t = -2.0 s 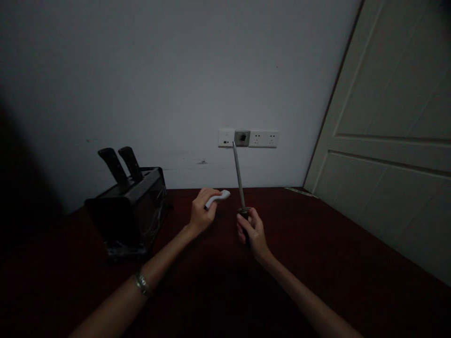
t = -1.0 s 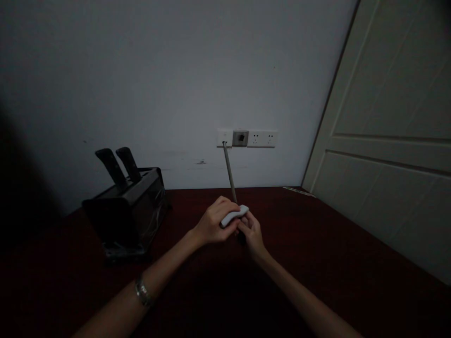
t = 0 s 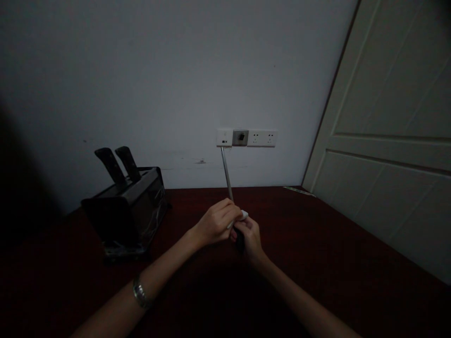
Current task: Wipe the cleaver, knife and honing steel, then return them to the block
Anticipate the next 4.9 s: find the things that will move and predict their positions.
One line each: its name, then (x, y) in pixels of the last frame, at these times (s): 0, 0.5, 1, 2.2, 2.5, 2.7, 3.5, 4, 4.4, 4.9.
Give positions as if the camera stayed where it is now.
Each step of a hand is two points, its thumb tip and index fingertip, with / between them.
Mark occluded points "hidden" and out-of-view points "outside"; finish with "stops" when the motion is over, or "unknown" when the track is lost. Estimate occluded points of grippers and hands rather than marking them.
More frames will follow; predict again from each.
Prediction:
white cloth: (241, 216) (236, 214) (229, 209) (233, 212) (229, 210) (225, 208) (226, 208) (231, 201) (233, 215) (227, 213)
left hand: (238, 222)/(244, 218) (236, 214)/(241, 213) (231, 208)/(232, 206) (235, 216)/(242, 211) (232, 210)/(235, 209) (227, 206)/(230, 206) (229, 206)/(231, 206) (225, 211)/(231, 208) (231, 220)/(237, 214) (226, 212)/(226, 209)
right hand: (232, 220)/(236, 225) (234, 219)/(235, 220) (236, 217)/(237, 219) (231, 218)/(237, 219) (231, 219)/(237, 219) (234, 216)/(239, 216) (233, 216)/(238, 217) (233, 213)/(232, 218) (233, 217)/(232, 223) (237, 215)/(235, 224)

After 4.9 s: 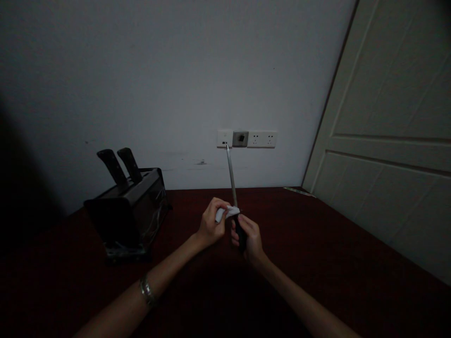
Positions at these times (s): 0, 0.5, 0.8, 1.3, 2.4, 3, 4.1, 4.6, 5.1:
white cloth: (228, 213) (229, 206) (233, 215) (228, 214) (229, 214) (228, 215) (226, 208) (230, 212) (216, 202)
left hand: (227, 212)/(227, 209) (224, 213)/(229, 210) (232, 222)/(239, 217) (231, 215)/(230, 213) (229, 217)/(231, 215) (227, 216)/(231, 215) (232, 212)/(233, 201) (234, 215)/(239, 208) (221, 205)/(223, 197)

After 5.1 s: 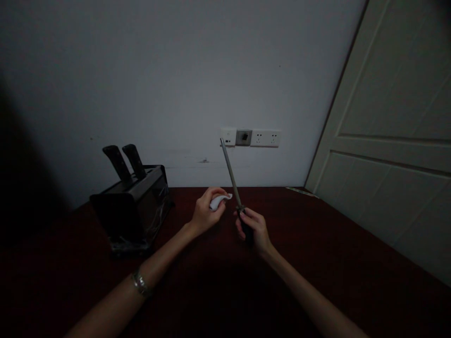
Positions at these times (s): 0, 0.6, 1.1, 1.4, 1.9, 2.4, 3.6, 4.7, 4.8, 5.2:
white cloth: (219, 200) (224, 207) (215, 198) (228, 208) (229, 211) (219, 196) (220, 199) (224, 201) (235, 211) (227, 207)
left hand: (224, 203)/(226, 195) (230, 209)/(231, 203) (222, 199)/(221, 191) (231, 211)/(237, 201) (233, 212)/(239, 206) (223, 199)/(224, 191) (223, 201)/(225, 195) (226, 206)/(233, 199) (232, 215)/(242, 206) (225, 209)/(235, 205)

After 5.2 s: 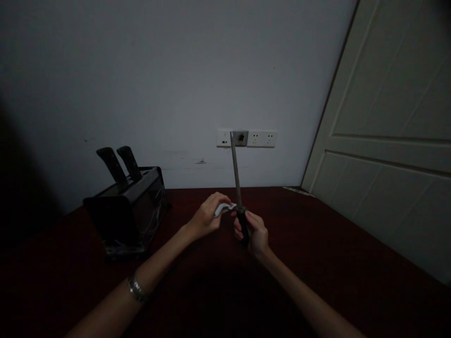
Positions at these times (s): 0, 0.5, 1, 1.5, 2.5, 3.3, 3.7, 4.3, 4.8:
honing steel with black handle: (238, 191) (243, 187) (245, 185) (237, 187) (222, 175) (189, 188) (164, 161) (124, 100) (113, 95)
white cloth: (224, 207) (229, 219) (230, 242) (224, 242) stops
left hand: (222, 210)/(231, 205) (227, 222)/(233, 217) (239, 240)/(240, 235) (231, 237)/(245, 231) (225, 162)/(225, 149) (195, 133)/(201, 102) (27, 76)/(27, 52) (60, 203)/(67, 201) (92, 232)/(90, 226)
right hand: (245, 211)/(235, 216) (249, 208)/(237, 211) (250, 202)/(240, 205) (241, 197)/(234, 200) (243, 174)/(236, 185) (185, 154)/(185, 157) (151, 124)/(163, 128) (105, 61)/(119, 69) (92, 59)/(106, 64)

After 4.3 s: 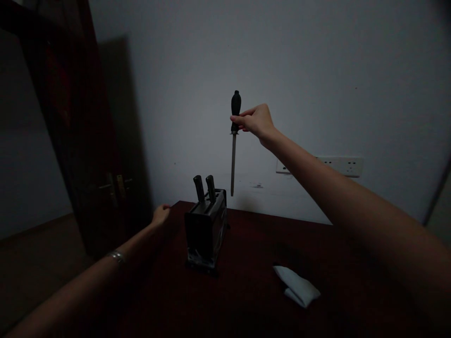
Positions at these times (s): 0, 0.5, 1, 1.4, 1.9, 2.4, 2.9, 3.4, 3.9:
honing steel with black handle: (234, 141) (219, 136) (205, 145) (201, 151) (203, 155) (203, 157) (203, 157) (204, 161) (205, 166)
left hand: (170, 209)/(172, 207) (181, 235)/(178, 229) stops
right hand: (230, 119)/(235, 121) (215, 115)/(219, 116) (198, 123)/(203, 125) (193, 128)/(198, 131) (195, 134)/(200, 137) (196, 136)/(201, 139) (197, 137)/(201, 140) (198, 141)/(203, 143) (198, 149)/(203, 151)

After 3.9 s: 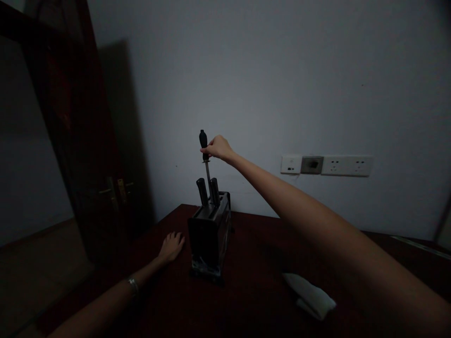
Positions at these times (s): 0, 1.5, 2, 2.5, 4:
honing steel with black handle: (207, 168) hidden hidden (209, 189) (219, 184)

